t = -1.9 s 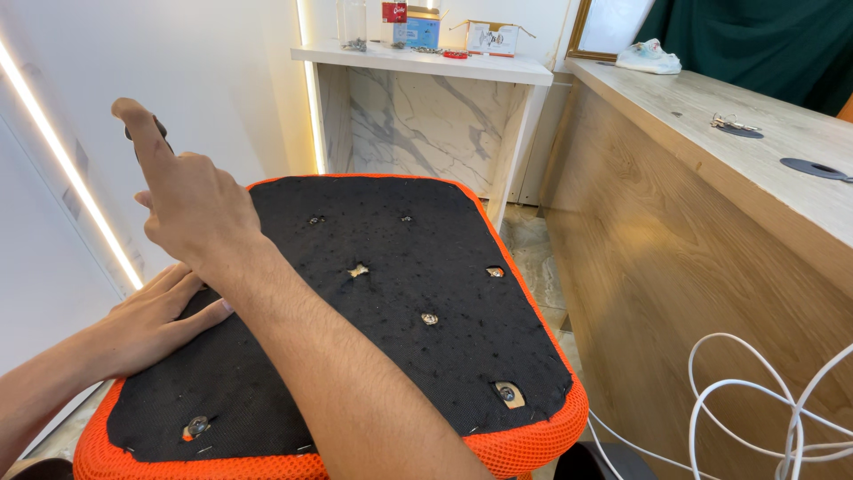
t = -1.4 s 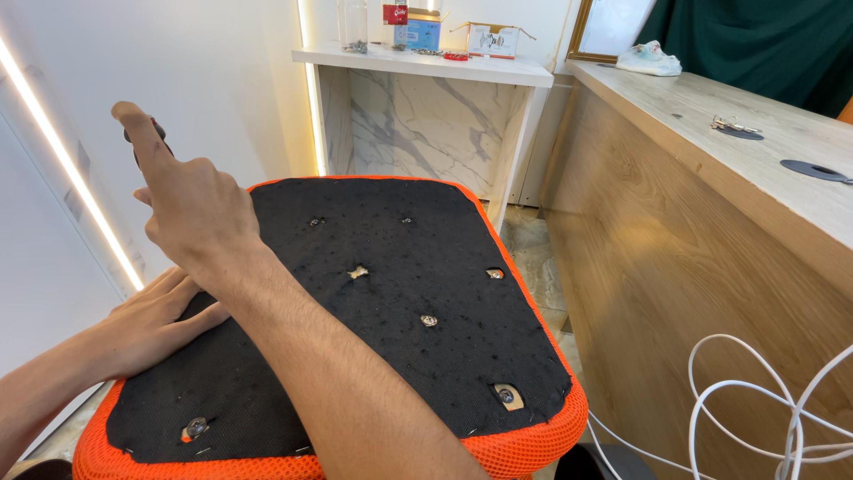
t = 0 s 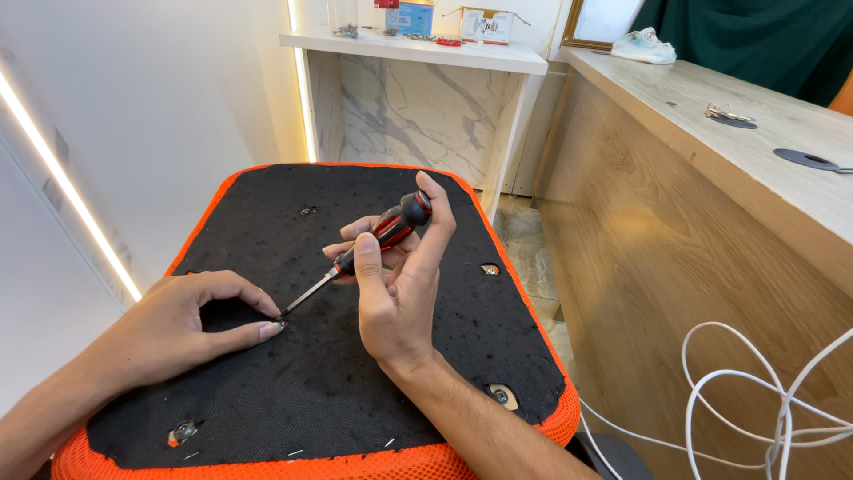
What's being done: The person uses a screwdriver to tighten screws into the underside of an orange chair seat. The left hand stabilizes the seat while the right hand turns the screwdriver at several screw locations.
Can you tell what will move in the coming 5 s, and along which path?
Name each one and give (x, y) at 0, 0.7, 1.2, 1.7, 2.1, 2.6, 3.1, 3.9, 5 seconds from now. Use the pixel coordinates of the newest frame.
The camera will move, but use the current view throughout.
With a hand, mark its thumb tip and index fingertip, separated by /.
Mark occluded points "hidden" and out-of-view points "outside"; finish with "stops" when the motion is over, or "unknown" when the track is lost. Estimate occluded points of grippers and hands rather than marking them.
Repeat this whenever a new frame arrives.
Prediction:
red and black screwdriver: (363, 249) (352, 251) (319, 232) (261, 231) (269, 227) (267, 220) (277, 223) (262, 220) (266, 222)
left hand: (272, 329)/(276, 318) (257, 328)/(281, 321) (272, 330)/(272, 322) (283, 329)/(277, 316) (273, 333)/(280, 324) (261, 329)/(280, 294) (247, 311)/(269, 274) (255, 310)/(278, 288) (249, 313)/(274, 277)
right hand: (366, 235)/(419, 180) (345, 243)/(400, 182) (317, 236)/(344, 148) (232, 251)/(240, 142) (239, 250)/(260, 137) (254, 237)/(266, 125) (247, 241)/(274, 126) (252, 235)/(257, 115) (251, 242)/(266, 132)

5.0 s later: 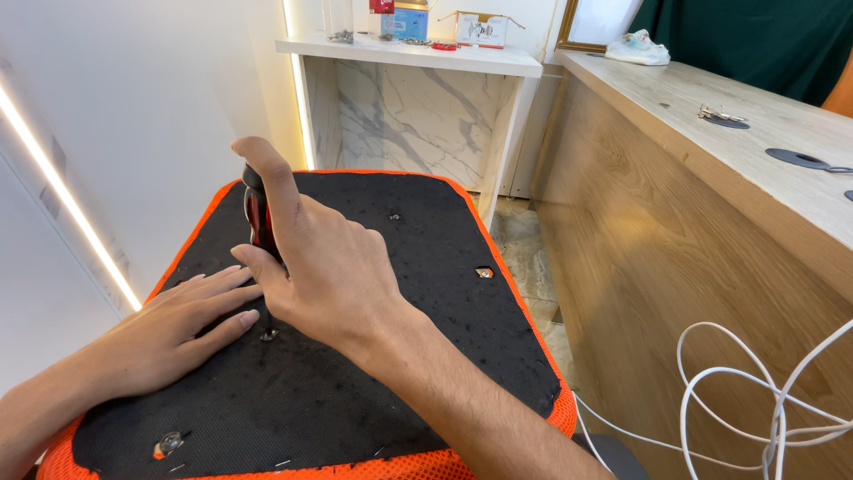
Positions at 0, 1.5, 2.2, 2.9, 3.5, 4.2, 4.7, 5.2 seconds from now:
red and black screwdriver: (259, 231) (243, 230) (266, 228) (255, 225) (259, 228) (251, 226) (260, 228) (222, 236)
left hand: (244, 321)/(270, 284) (251, 323)/(274, 297) (244, 322)/(265, 285) (249, 320)/(275, 289) (251, 321)/(271, 291) (249, 321)/(274, 293) (249, 322)/(274, 286) (250, 324)/(259, 305)
right hand: (244, 250)/(258, 141) (237, 245)/(232, 137) (246, 236)/(254, 135) (239, 232)/(246, 126) (250, 245)/(251, 132) (243, 248)/(245, 133) (244, 249)/(271, 158) (227, 261)/(201, 144)

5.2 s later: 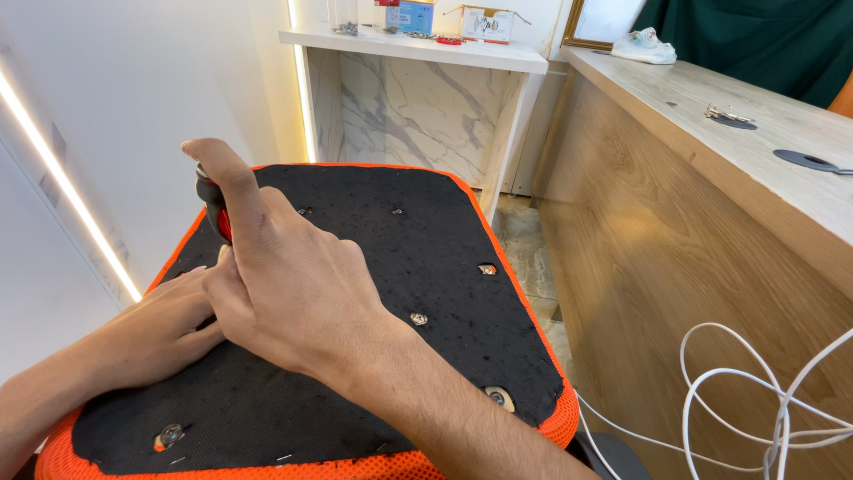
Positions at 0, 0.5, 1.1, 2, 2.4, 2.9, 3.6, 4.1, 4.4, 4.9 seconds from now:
red and black screwdriver: (224, 227) (266, 221) (278, 217) (290, 207) (287, 212) (282, 220) (234, 245) (250, 214) (246, 221) (258, 222)
left hand: (251, 317)/(261, 298) (247, 314)/(273, 274) (252, 316)/(272, 278) (248, 313)/(273, 276) (249, 313)/(274, 276) (246, 315)/(272, 277) (261, 308)/(271, 294) (263, 308)/(283, 284) (257, 286)/(233, 248) (239, 272)/(203, 254)
right hand: (229, 253)/(204, 133) (243, 236)/(261, 129) (261, 224)/(271, 126) (274, 213)/(285, 118) (257, 205)/(283, 113) (253, 233)/(278, 138) (207, 275)/(200, 171) (245, 227)/(234, 128) (223, 234)/(218, 131) (251, 237)/(248, 139)

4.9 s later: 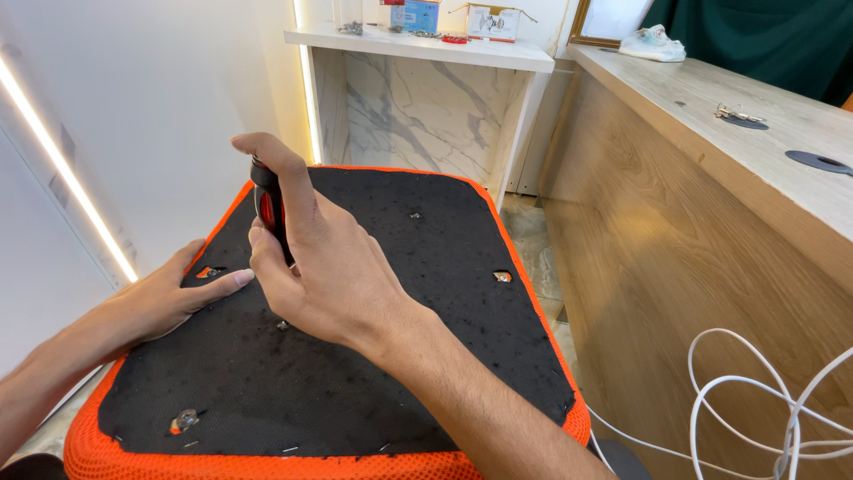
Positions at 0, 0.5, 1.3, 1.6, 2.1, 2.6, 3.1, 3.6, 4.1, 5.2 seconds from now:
red and black screwdriver: (271, 221) (272, 222) (279, 215) (274, 215) (278, 217) (278, 214) (289, 216) (273, 214) (286, 214) (290, 217)
left hand: (249, 271)/(213, 252) (233, 272)/(211, 239) (288, 321)/(283, 306) (287, 320)/(284, 300) (287, 322)/(282, 308) (288, 321)/(283, 306) (287, 321)/(287, 305) (286, 321)/(281, 306) (287, 321)/(281, 305) (271, 302)/(269, 253)
right hand: (264, 236)/(262, 139) (257, 235)/(255, 119) (255, 217)/(273, 122) (252, 223)/(268, 125) (250, 234)/(264, 128) (258, 230)/(258, 118) (272, 228)/(296, 134) (258, 229)/(261, 127) (269, 222)/(280, 124) (269, 232)/(272, 124)

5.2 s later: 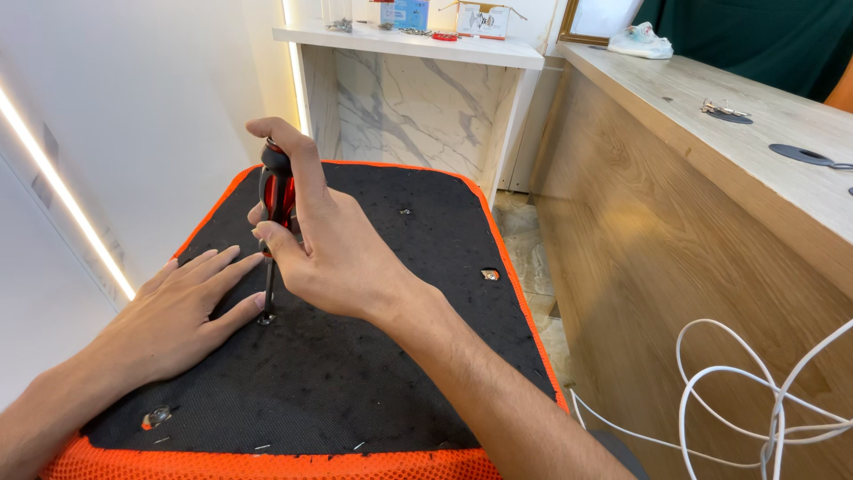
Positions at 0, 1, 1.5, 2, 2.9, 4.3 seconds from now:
red and black screwdriver: (276, 213) (280, 212) (283, 214) (278, 212) (273, 214) (417, 231)
right hand: (255, 229)/(256, 119) (259, 222)/(277, 120) (264, 224)/(278, 114) (256, 228)/(267, 125) (244, 219)/(258, 114) (413, 229)/(462, 157)

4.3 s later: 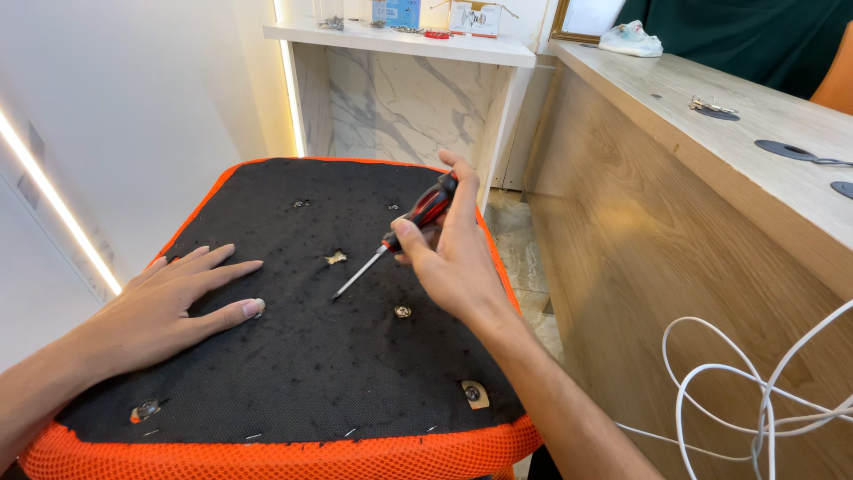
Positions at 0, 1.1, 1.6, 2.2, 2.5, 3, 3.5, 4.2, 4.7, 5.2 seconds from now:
red and black screwdriver: (407, 227) (461, 224) (455, 226) (448, 226) (443, 226) (443, 222) (416, 213) (439, 214) (463, 213) (460, 207)
left hand: (251, 309)/(258, 263) (389, 349)/(394, 318) stops
right hand: (402, 225)/(450, 153) (457, 229)/(511, 155) (446, 229)/(502, 154) (437, 233)/(490, 156) (432, 234)/(477, 157) (429, 232)/(475, 154) (398, 212)/(427, 125) (457, 199)/(423, 185) (482, 197)/(449, 197) (473, 199)/(443, 201)

